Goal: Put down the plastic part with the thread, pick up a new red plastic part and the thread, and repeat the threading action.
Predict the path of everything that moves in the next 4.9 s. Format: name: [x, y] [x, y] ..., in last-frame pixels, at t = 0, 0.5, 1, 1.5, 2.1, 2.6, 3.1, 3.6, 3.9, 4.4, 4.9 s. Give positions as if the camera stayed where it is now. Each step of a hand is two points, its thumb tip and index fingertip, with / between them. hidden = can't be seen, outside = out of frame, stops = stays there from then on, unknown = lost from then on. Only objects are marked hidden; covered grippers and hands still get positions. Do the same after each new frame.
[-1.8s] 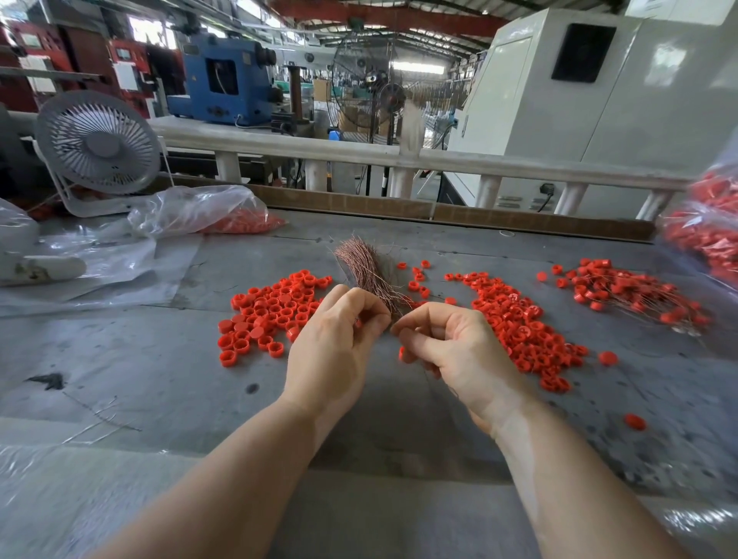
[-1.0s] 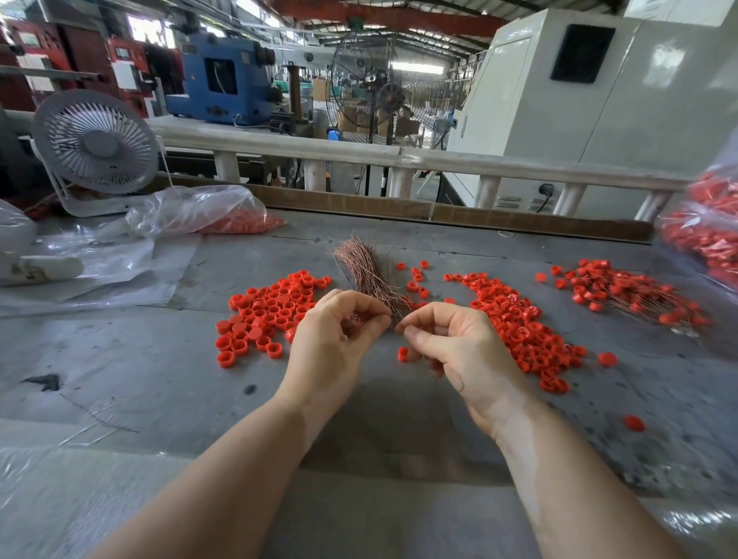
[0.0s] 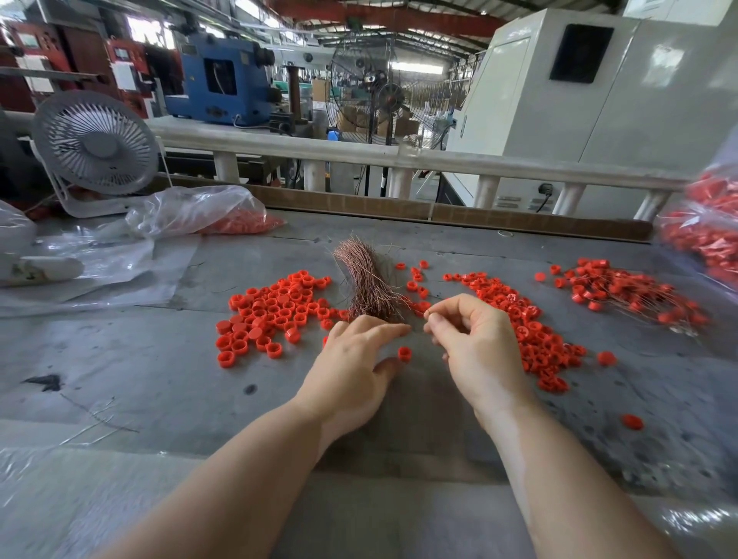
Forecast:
red plastic cap: [404, 354] [396, 335] [387, 314] [389, 312] [388, 310] [384, 308] [387, 307] [386, 306] [387, 307] stops
thin copper-colored thread: [424, 319] [422, 319] [411, 306] [409, 305] [408, 306] [407, 305] [405, 308] [401, 312] [401, 314] stops
left hand: [400, 349]/[411, 317] [399, 351]/[403, 350] [392, 328]/[390, 299] [392, 325]/[396, 301] [393, 325]/[402, 294] [380, 316]/[392, 296] [384, 315]/[395, 295] [380, 315]/[395, 297] [381, 317]/[394, 297] [384, 318]/[398, 301] [386, 322]/[401, 304]
right hand: [428, 315]/[423, 321] [426, 314]/[421, 319] [413, 306]/[410, 307] [412, 305]/[408, 309] [410, 308]/[406, 308] [409, 308]/[406, 310] [408, 310]/[402, 313] [401, 311]/[394, 313] [398, 315]/[393, 314] [398, 316]/[403, 316] [395, 318]/[398, 318]

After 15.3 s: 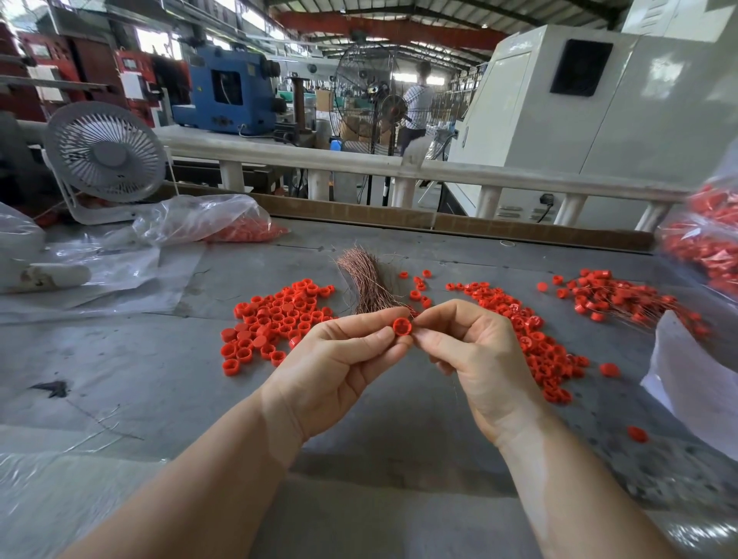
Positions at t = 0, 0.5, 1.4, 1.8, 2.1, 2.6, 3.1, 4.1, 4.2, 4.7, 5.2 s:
red plastic cap: [401, 327] [403, 326] [403, 326] [403, 325] [403, 326] [402, 325] [401, 325] [395, 319] [390, 317] stops
thin copper-colored thread: [413, 331] [415, 330] [414, 331] [414, 330] [414, 330] [414, 330] [413, 330] [409, 334] [406, 332] [404, 339] [401, 346]
left hand: [392, 340]/[415, 316] [393, 336]/[413, 313] [393, 338]/[413, 314] [394, 337]/[414, 314] [389, 337]/[412, 314] [393, 337]/[412, 315] [393, 336]/[413, 313] [387, 326]/[405, 313] [385, 324]/[402, 311] [382, 320]/[392, 310] [383, 322]/[396, 314]
right hand: [406, 331]/[412, 328] [406, 330]/[412, 328] [408, 332]/[411, 327] [407, 331]/[413, 327] [409, 331]/[412, 327] [407, 331]/[411, 328] [404, 330]/[409, 332] [394, 338]/[404, 337] [396, 337]/[404, 339] [497, 330]/[482, 322] [494, 355]/[479, 343]

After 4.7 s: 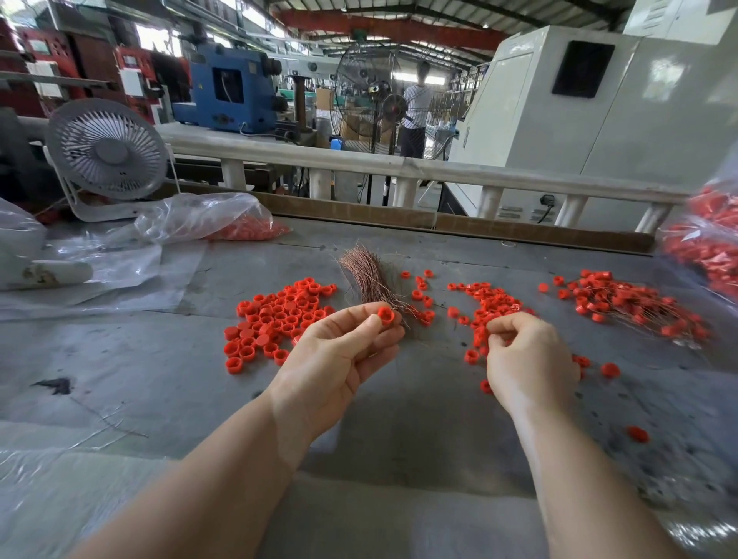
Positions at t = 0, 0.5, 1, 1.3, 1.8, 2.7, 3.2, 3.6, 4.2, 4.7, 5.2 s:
red plastic cap: [385, 315] [388, 316] [389, 318] [390, 318] [390, 314] [397, 320] stops
thin copper-colored thread: [407, 339] [404, 346] [401, 353] [401, 357] [403, 358] [406, 363] [404, 363] [410, 359] [410, 359] [412, 359] [397, 369]
right hand: [498, 330]/[483, 323] [496, 355]/[480, 343] [509, 351]/[489, 333] [507, 358]/[482, 347] [489, 340]/[476, 338] [406, 323]/[406, 319] [413, 317]/[411, 316] [420, 313]/[415, 310] [416, 318]/[414, 312] [419, 315]/[414, 309] [410, 322]/[408, 318]

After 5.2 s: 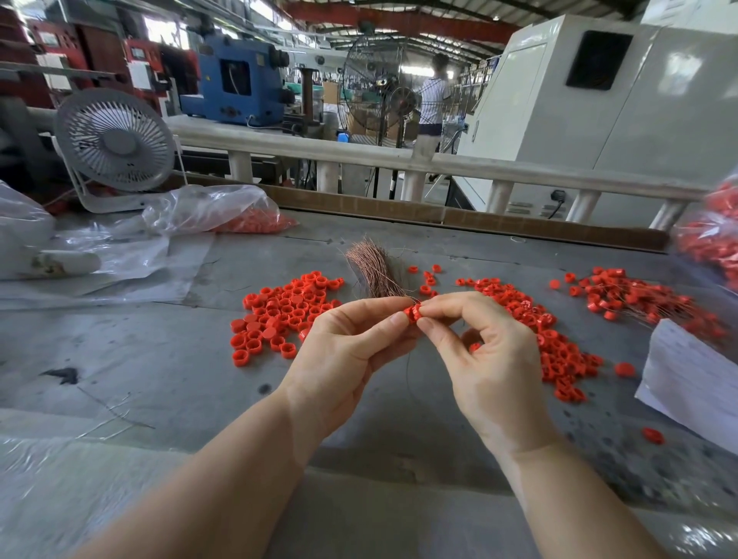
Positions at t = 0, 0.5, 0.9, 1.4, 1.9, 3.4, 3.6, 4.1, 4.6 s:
thin copper-colored thread: [407, 363] [401, 363] [398, 365] [402, 364] [403, 366] hidden hidden hidden [424, 318]
left hand: [405, 321]/[419, 305] [407, 321]/[416, 303] [407, 322]/[421, 309] [407, 321]/[420, 305] [408, 323]/[420, 308] [406, 323]/[410, 312] [413, 324]/[420, 314] [422, 336]/[420, 330] [401, 325]/[417, 314]
right hand: [421, 316]/[419, 312] [419, 316]/[417, 313] [419, 318]/[416, 318] [419, 319]/[415, 316] [420, 319]/[416, 318] [416, 328]/[405, 318] [405, 335]/[411, 319] [411, 336]/[415, 335] [430, 320]/[425, 307]

